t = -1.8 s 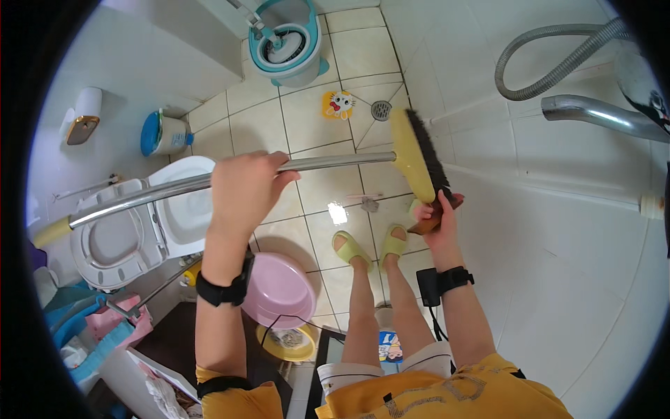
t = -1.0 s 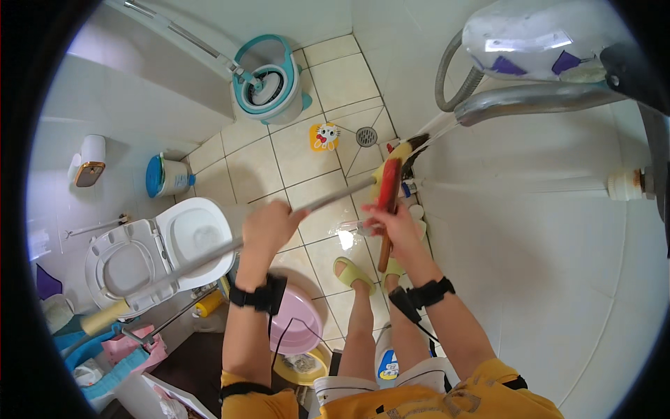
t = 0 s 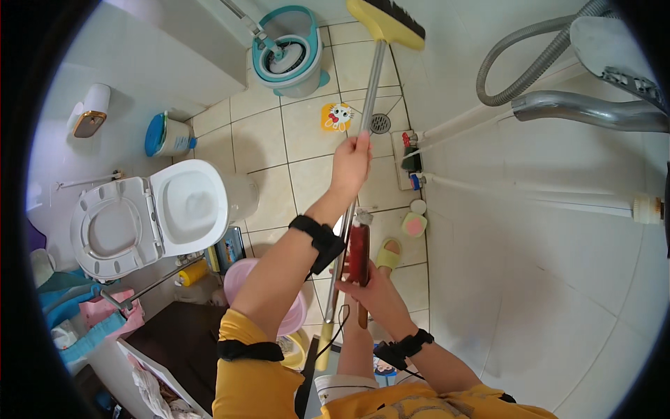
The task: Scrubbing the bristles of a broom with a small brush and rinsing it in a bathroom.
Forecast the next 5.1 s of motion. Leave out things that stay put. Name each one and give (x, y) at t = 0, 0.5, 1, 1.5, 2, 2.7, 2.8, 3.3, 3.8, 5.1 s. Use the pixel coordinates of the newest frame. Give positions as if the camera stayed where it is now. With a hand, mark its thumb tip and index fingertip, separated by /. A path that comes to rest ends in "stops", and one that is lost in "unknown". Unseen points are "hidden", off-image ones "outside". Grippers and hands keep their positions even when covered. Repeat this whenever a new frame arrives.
yellow broom with metal handle: (367, 120) (377, 111) (381, 126) (400, 139) (430, 122) (444, 172) (437, 172) (445, 147) (370, 177) (374, 202)
small wooden brush with red bristles: (359, 264) (404, 252) (383, 191) (427, 167) (469, 141) (503, 332) (504, 349) (484, 238) (421, 239) (470, 210)
left hand: (364, 131)/(370, 150) (391, 152)/(392, 138) (322, 260)/(314, 233) (381, 175)/(388, 175) (450, 118)/(463, 128) (417, 94)/(427, 112) (393, 83)/(410, 96) (471, 161)/(466, 177) (372, 198)/(365, 207) (371, 215)/(363, 205)
right hand: (336, 283)/(345, 259) (391, 259)/(400, 252) (363, 186)/(362, 187) (422, 151)/(418, 156) (460, 130)/(456, 132) (467, 356)/(487, 303) (467, 369)/(488, 317) (454, 261)/(458, 236) (401, 244)/(412, 233) (444, 215)/(449, 199)

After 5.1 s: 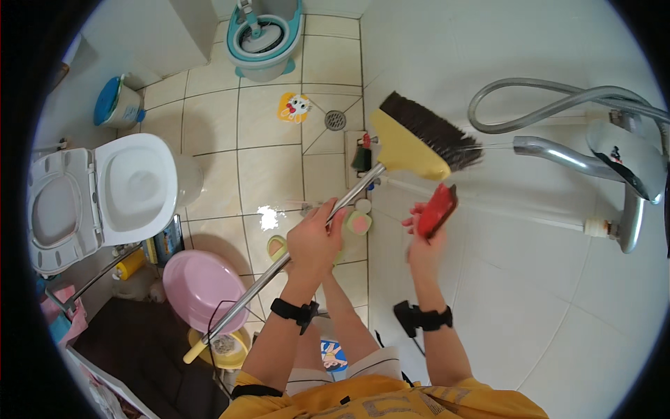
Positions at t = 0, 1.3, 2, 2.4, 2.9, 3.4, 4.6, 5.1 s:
yellow broom with metal handle: (348, 199) (341, 215) (325, 187) (308, 200) (322, 172) (325, 193) (297, 219) (295, 216)
small wooden brush with red bristles: (437, 215) (485, 184) (427, 178) (392, 159) (384, 156) (372, 136) (415, 184) (433, 199)
left hand: (344, 212)/(335, 202) (331, 234)/(323, 221) (360, 153)/(349, 167) (363, 151)/(342, 158) (352, 158)/(337, 164) (362, 181)/(344, 190) (340, 195)/(335, 170) (330, 191)/(340, 162)
right hand: (412, 217)/(418, 203) (485, 197)/(496, 166) (409, 174)/(414, 161) (393, 177)/(402, 152) (386, 171)/(396, 152) (368, 160)/(371, 137) (412, 178)/(422, 162) (427, 189)/(432, 191)

